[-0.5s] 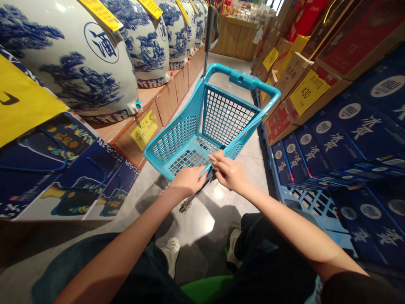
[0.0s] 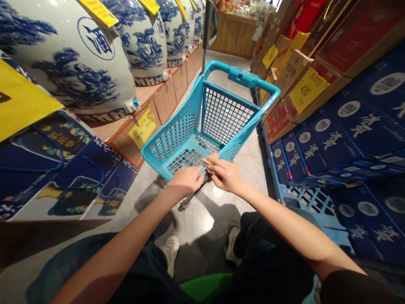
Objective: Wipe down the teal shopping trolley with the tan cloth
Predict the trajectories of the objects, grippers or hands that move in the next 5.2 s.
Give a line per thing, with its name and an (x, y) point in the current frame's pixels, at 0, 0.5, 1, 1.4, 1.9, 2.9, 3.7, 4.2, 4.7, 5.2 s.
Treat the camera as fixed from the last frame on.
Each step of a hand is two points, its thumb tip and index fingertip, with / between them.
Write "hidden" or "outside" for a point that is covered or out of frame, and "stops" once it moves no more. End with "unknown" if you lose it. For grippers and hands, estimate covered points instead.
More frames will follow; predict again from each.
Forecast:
teal shopping trolley: (208, 128) (207, 128) (208, 127) (210, 128) (209, 126) (202, 118) stops
tan cloth: (213, 159) (215, 157) (216, 156) (232, 142) (229, 161) (225, 165) (224, 148) (226, 155) (227, 147) (227, 157)
left hand: (202, 173)/(201, 172) (202, 173)/(202, 172) (203, 171)/(203, 171) (206, 169)/(205, 169) (213, 158)/(209, 158) (214, 156)/(206, 159) (203, 153)/(194, 159) (203, 154)/(194, 159) stops
right hand: (214, 169)/(206, 165) (216, 167)/(209, 164) (216, 167)/(209, 163) (229, 149)/(222, 145) (223, 150)/(214, 145) (221, 155)/(209, 150) (223, 158)/(215, 153) (224, 158)/(216, 153) stops

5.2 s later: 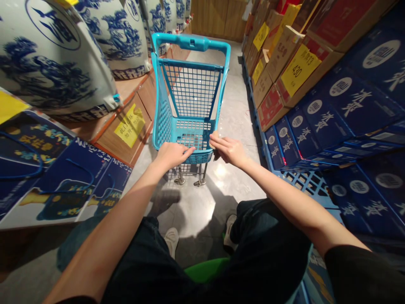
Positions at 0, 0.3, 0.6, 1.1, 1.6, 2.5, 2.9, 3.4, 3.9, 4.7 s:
tan cloth: (216, 148) (217, 146) (218, 143) (237, 135) (222, 147) (217, 131) (216, 134) (223, 130) (227, 141) (228, 138)
left hand: (193, 148)/(186, 154) (195, 148)/(187, 154) (195, 148)/(188, 154) (196, 149)/(187, 155) (195, 149)/(188, 154) (196, 150)/(189, 155) (197, 151)/(190, 156) (200, 158)/(192, 159) (200, 158)/(192, 160) (201, 161)/(192, 163)
right hand: (215, 150)/(206, 145) (217, 149)/(208, 144) (217, 148)/(208, 144) (237, 118)/(232, 116) (218, 141)/(215, 138) (212, 139)/(212, 129) (212, 145)/(209, 144) (217, 136)/(218, 135) (218, 140)/(221, 140) (217, 140)/(222, 139)

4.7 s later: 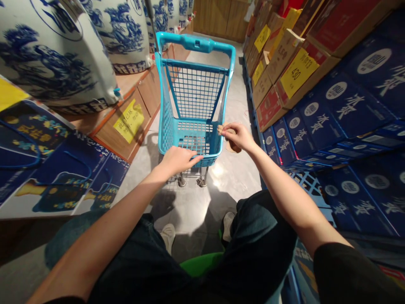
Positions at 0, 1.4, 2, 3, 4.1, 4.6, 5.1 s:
tan cloth: (229, 136) (227, 147) (227, 150) (225, 153) (223, 158) (224, 167) (225, 161)
right hand: (218, 137)/(222, 137) (221, 142)/(221, 139) (216, 148)/(214, 148) (217, 149)/(218, 149) (216, 153)/(216, 153) (218, 156)/(216, 154) (218, 156)/(216, 154)

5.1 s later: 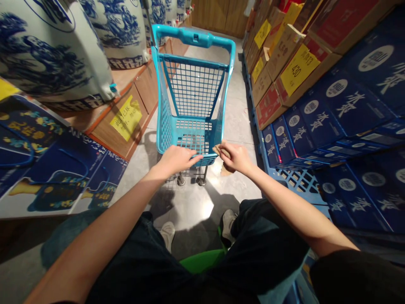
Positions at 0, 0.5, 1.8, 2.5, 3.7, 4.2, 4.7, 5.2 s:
tan cloth: (224, 159) (224, 163) (224, 161) (224, 156) (225, 152) (225, 154) (235, 154) (235, 148)
right hand: (217, 154)/(215, 152) (217, 154)/(215, 153) (216, 152)/(215, 150) (216, 150)/(216, 148) (216, 147)/(216, 147) (216, 146)/(217, 147) (216, 149)/(219, 149) (217, 147)/(219, 143)

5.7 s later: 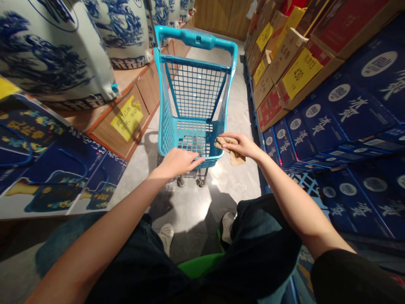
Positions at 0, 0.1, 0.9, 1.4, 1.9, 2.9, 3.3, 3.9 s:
right hand: (220, 148)/(216, 140) (220, 147)/(217, 141) (217, 144)/(219, 145) (219, 140)/(220, 141) (219, 144)/(220, 143) (218, 144)/(219, 144) (218, 137)/(219, 138) (217, 147)/(220, 146)

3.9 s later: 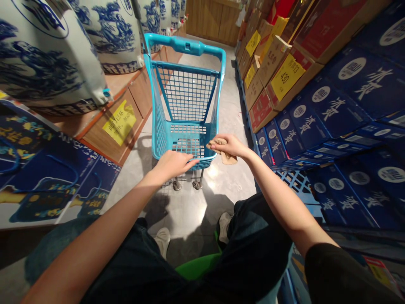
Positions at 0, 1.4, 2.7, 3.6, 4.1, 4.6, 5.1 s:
tan cloth: (225, 151) (222, 146) (226, 153) (224, 155) (233, 142) (225, 156) (225, 157)
left hand: (197, 160)/(188, 163) (197, 160)/(188, 162) (197, 160)/(188, 163) (198, 162)/(190, 163) (187, 154)/(186, 153) (195, 153)/(195, 152) (195, 153)/(197, 153)
right hand: (209, 147)/(213, 147) (211, 138)/(213, 138) (209, 148)/(212, 148) (209, 150)/(215, 151) (224, 132)/(227, 131) (217, 144)/(220, 144) (219, 143)/(222, 144)

